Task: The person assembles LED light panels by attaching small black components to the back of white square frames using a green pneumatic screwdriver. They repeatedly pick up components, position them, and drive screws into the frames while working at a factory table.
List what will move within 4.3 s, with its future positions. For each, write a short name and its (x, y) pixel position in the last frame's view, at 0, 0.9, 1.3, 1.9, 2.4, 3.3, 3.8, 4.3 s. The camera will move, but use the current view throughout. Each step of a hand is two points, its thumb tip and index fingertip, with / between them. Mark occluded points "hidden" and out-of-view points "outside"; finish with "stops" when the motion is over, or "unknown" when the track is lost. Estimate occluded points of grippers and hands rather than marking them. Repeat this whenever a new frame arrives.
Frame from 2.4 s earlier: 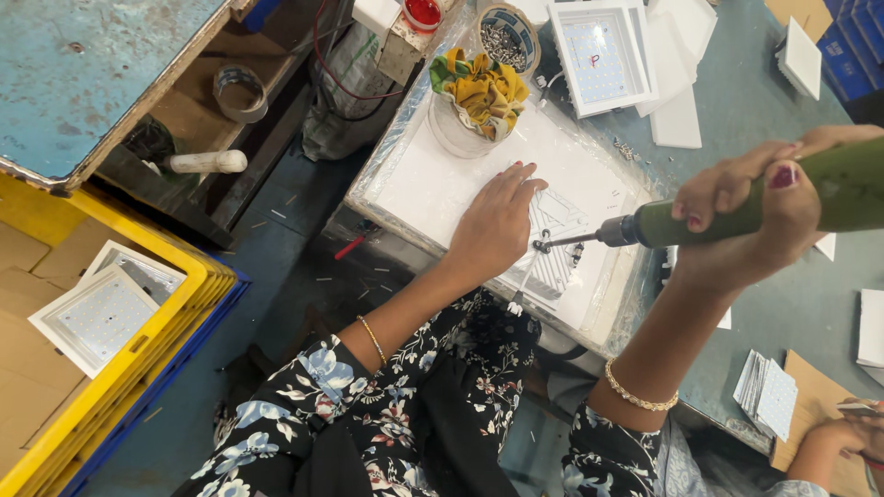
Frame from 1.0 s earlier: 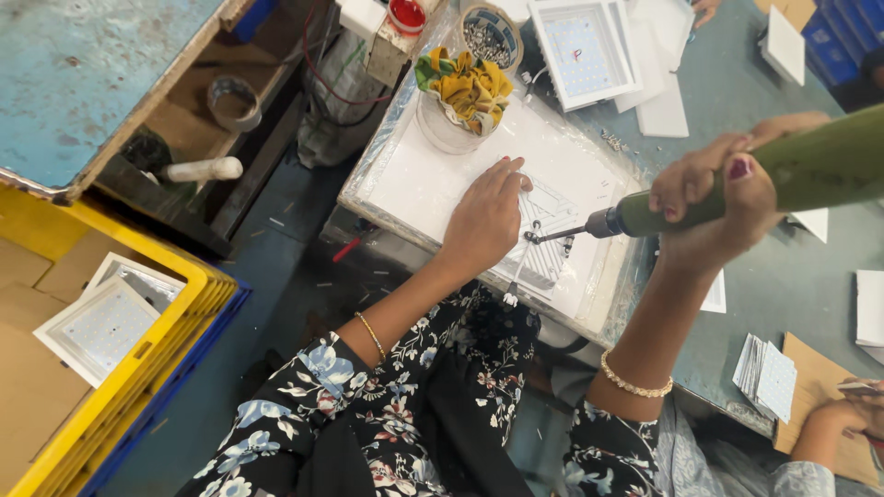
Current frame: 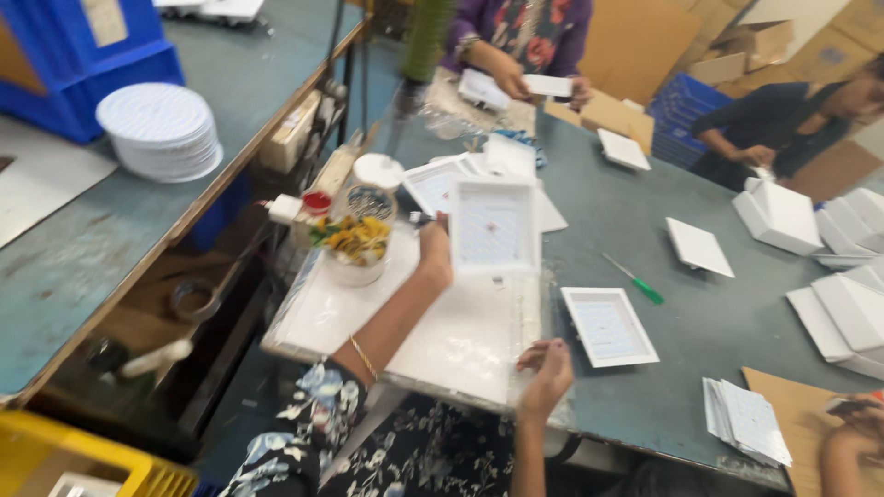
white square LED panel: (493, 225) (476, 172) stops
white square LED panel: (608, 326) (608, 326) (613, 329) (487, 340) (461, 351) (463, 347) (459, 352) (467, 356)
left hand: (442, 215)/(460, 221) (534, 235)/(513, 214) (577, 301)/(569, 288) (440, 354)/(423, 336) (463, 364)/(464, 302) (459, 389)/(473, 326) (514, 265)/(514, 254) (499, 249)/(502, 250)
right hand: (560, 343)/(539, 346) (550, 344)/(533, 355) (551, 350)/(534, 359) (517, 339)/(514, 332) (495, 340)/(496, 345) (497, 338)/(498, 343) (507, 333)/(499, 345) (514, 334)/(503, 350)

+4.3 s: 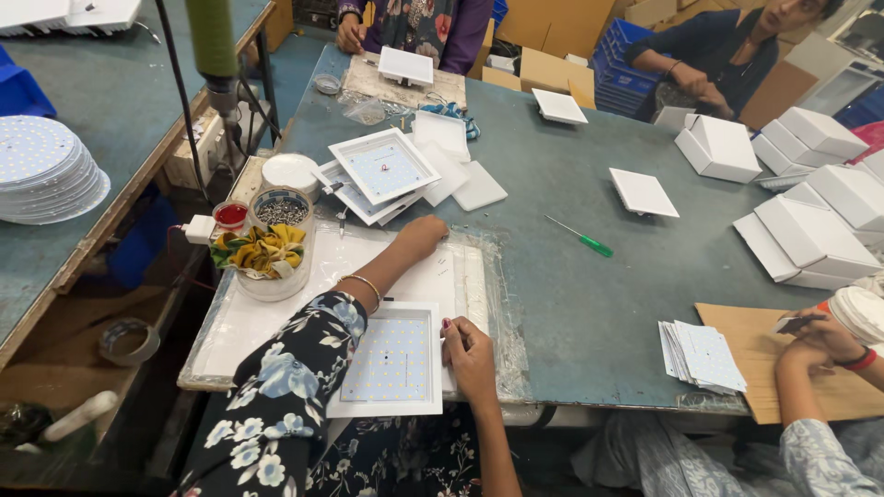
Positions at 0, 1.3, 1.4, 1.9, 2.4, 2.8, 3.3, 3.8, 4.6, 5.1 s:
green powered screwdriver: (214, 44) (317, 16) (308, 14) (426, 92) (499, 173) (501, 157) (501, 162) (550, 219) (535, 195) (492, 202)
left hand: (436, 236)/(440, 237) (422, 259)/(436, 255) (421, 258)/(430, 255) (398, 393)/(412, 385) outside outside outside (400, 380)/(397, 359) (399, 363)/(395, 326) (401, 370)/(399, 328)
right hand: (447, 324)/(440, 341) (336, 11)/(317, 2) (314, 21)/(293, 13) (404, 96)/(384, 84) (476, 160)/(441, 150) (478, 174)/(450, 164) (523, 175)/(454, 198) (629, 264)/(501, 268) (561, 234)/(467, 240) (487, 221)/(446, 214)

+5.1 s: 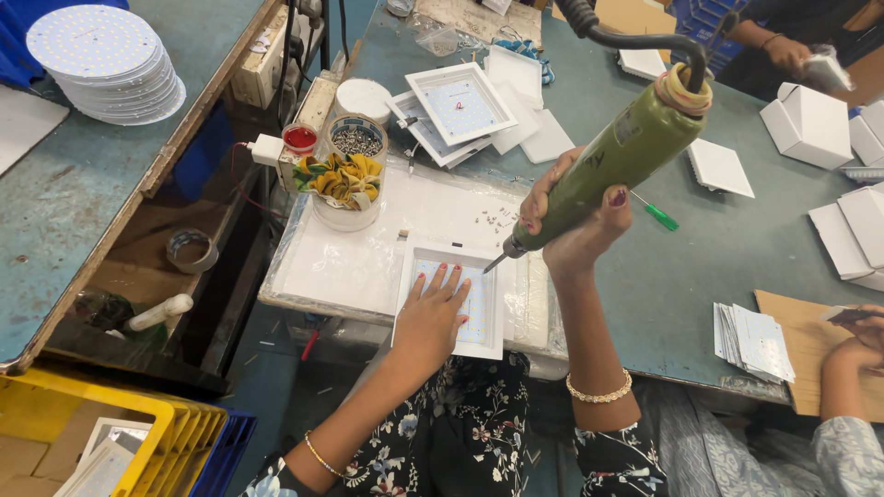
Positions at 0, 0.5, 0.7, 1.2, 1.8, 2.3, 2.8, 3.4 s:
green powered screwdriver: (608, 168) (600, 168) (607, 168) (598, 167) (649, 181) (633, 188) (633, 186) (627, 210)
left hand: (464, 321)/(466, 281) (464, 318)/(466, 279) (464, 318)/(466, 279) (463, 312)/(462, 280) (476, 225)/(462, 204) (478, 219)/(473, 214) (478, 220)/(477, 209) (477, 217)/(469, 213)
right hand: (627, 191)/(563, 175) (620, 193)/(556, 178) (624, 195)/(560, 179) (622, 190)/(553, 179) (690, 207)/(598, 185) (662, 205)/(580, 193) (663, 210)/(581, 196) (664, 225)/(581, 212)

